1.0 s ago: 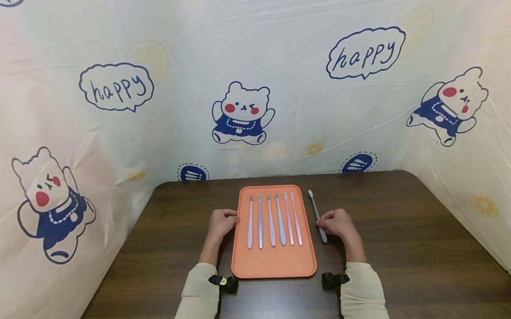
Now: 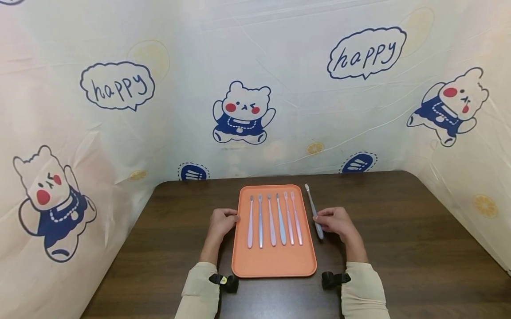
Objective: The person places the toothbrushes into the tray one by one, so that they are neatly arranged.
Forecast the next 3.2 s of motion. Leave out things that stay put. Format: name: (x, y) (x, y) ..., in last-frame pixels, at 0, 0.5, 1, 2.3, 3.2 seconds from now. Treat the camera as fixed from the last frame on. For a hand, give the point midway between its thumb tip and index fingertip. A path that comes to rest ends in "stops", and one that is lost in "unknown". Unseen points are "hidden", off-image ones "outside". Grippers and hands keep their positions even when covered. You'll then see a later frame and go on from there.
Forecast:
gray toothbrush: (315, 213) (312, 211) (308, 210) (303, 211) (303, 216)
right hand: (308, 218) (306, 217) (302, 217) (296, 217) (298, 222)

